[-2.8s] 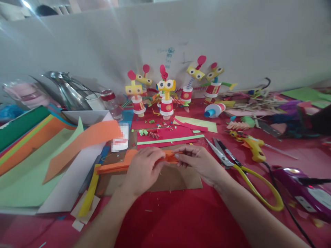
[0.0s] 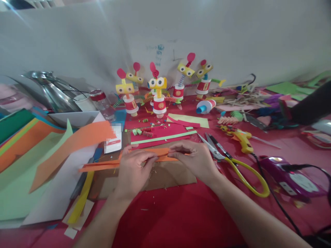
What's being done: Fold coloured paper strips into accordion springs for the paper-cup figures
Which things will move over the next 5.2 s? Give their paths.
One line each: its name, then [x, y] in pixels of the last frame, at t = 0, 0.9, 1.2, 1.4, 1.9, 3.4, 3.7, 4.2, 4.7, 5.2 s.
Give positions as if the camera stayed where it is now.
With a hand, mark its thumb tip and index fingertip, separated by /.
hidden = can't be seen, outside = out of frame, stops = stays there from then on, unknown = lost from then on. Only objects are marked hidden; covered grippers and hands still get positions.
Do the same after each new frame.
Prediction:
narrow folded orange paper strip: [134, 162] [143, 163] [153, 159] [156, 159] [152, 168] [149, 167] [146, 166] [146, 176] stops
left hand: [157, 156]/[159, 158] [155, 157]/[159, 159] [150, 156]/[155, 157] [144, 152]/[148, 151] [134, 167]/[140, 168] [126, 172]/[129, 173] [119, 166]/[123, 166] [115, 184]/[126, 181] [116, 183]/[135, 176] [120, 187]/[135, 175]
right hand: [170, 152]/[170, 151] [168, 156]/[162, 157] [175, 152]/[169, 155] [178, 148]/[171, 150] [173, 162]/[171, 166] [178, 159]/[175, 163] [178, 158]/[174, 163] [179, 172]/[162, 173] [178, 176]/[165, 172] [176, 178]/[165, 173]

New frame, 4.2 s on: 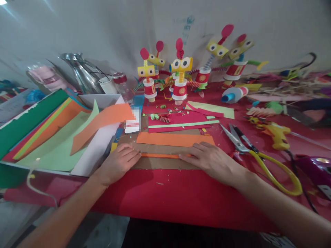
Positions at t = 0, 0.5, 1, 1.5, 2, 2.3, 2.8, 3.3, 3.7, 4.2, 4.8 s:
narrow folded orange paper strip: [163, 156] [163, 157] [163, 156] [163, 157] [163, 156] [166, 157] [164, 159] [156, 158] [158, 157] [158, 157] [156, 159]
yellow hot glue gun: [277, 134] [277, 134] [277, 134] [277, 134] [277, 134] [277, 134] [277, 134] [277, 134] [277, 134] [279, 128] [282, 122]
left hand: [136, 158]/[144, 158] [136, 158]/[153, 155] [139, 162]/[152, 155] [129, 166]/[141, 154] [127, 168]/[139, 153] [173, 171]/[176, 154] [184, 153]/[184, 144] [178, 147]/[177, 154] [180, 147]/[180, 153] [184, 150]/[186, 148] [181, 151]/[183, 150]
right hand: [196, 157]/[179, 156] [194, 161]/[181, 156] [193, 162]/[182, 157] [196, 163]/[181, 156] [202, 163]/[186, 156] [199, 163]/[186, 156] [211, 160]/[200, 154] [208, 154]/[198, 145] [202, 152]/[193, 143] unknown

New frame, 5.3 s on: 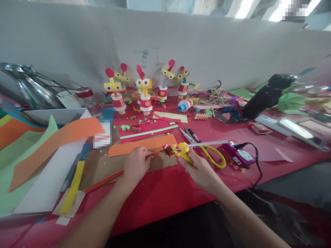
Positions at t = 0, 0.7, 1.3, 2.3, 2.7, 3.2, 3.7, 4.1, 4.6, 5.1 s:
narrow folded orange paper strip: [129, 169] [126, 170] [126, 163] [123, 150] [125, 145] [120, 119] [130, 116] [154, 134] [151, 144] [144, 152]
yellow hot glue gun: [179, 150] [173, 151] [216, 125] [214, 133] stops
left hand: [151, 155]/[153, 155] [146, 158]/[151, 155] [146, 154]/[148, 157] [133, 142]/[138, 143] [135, 145]/[142, 143] [146, 143]/[150, 140] [139, 138]/[140, 139] [148, 151]/[146, 156] [144, 158]/[140, 163] [136, 160]/[136, 157]
right hand: [180, 158]/[182, 160] [176, 159]/[176, 157] [213, 127]/[214, 131] [164, 126]/[164, 124] [156, 139]/[154, 142] [156, 138]/[155, 138] [145, 153]/[149, 157] [149, 141]/[152, 147] [166, 126]/[167, 129] [172, 123]/[175, 127]

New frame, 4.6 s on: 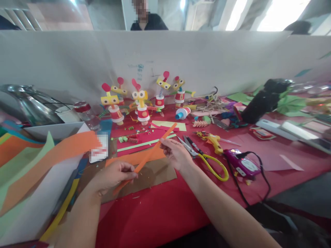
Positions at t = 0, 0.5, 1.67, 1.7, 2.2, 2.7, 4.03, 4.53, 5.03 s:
narrow folded orange paper strip: [146, 158] [141, 167] [126, 179] [126, 180] [129, 178] [128, 180] [127, 172] [132, 167] [125, 159]
yellow hot glue gun: [214, 142] [214, 142] [213, 133] [213, 133] [173, 168] [171, 163] [210, 137] [210, 143] [210, 143]
left hand: [139, 174]/[136, 180] [132, 176]/[133, 172] [143, 172]/[144, 165] [143, 172]/[144, 165] [143, 172]/[144, 170] [143, 173]/[144, 169] [137, 166]/[140, 170] [137, 160]/[141, 163] [129, 157]/[133, 158]
right hand: [162, 139]/[163, 141] [169, 135]/[171, 138] unknown

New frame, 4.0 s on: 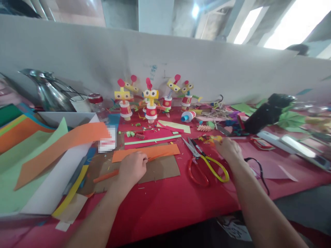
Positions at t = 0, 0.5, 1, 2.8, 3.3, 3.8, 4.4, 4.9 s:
narrow folded orange paper strip: [134, 164] [142, 159] [136, 151] [146, 167] [145, 171] [139, 173] [144, 171] [148, 169]
yellow hot glue gun: [216, 140] [217, 144] [217, 144] [220, 135] [171, 177] [155, 179] [162, 173] [168, 170]
left hand: [144, 160]/[146, 164] [146, 153]/[149, 156] [138, 150]/[141, 151] [119, 183]/[124, 177] [122, 182]/[127, 179] stops
right hand: [215, 139]/[218, 140] [158, 147]/[156, 149] [181, 136]/[180, 136] [213, 141]/[211, 140] [168, 189]/[168, 190] [156, 190]/[156, 181] [164, 184]/[165, 176] [170, 182]/[170, 174]

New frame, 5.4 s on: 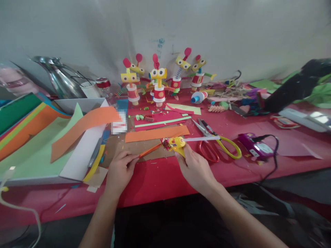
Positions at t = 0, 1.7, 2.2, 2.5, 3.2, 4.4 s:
narrow folded orange paper strip: [158, 145] [161, 132] [185, 106] [176, 114] [181, 116] [163, 124]
yellow hot glue gun: [176, 144] [232, 115] [228, 121] stops
left hand: [137, 158]/[139, 156] [138, 145]/[141, 146] [159, 126]/[160, 129] [151, 128]/[152, 130] [148, 123]/[151, 121] [152, 120]/[150, 123]
right hand: [179, 153]/[179, 149] [227, 112]/[228, 119] [161, 119]/[160, 123] [183, 106]/[183, 109] [166, 119]/[167, 119] [164, 122]/[164, 121]

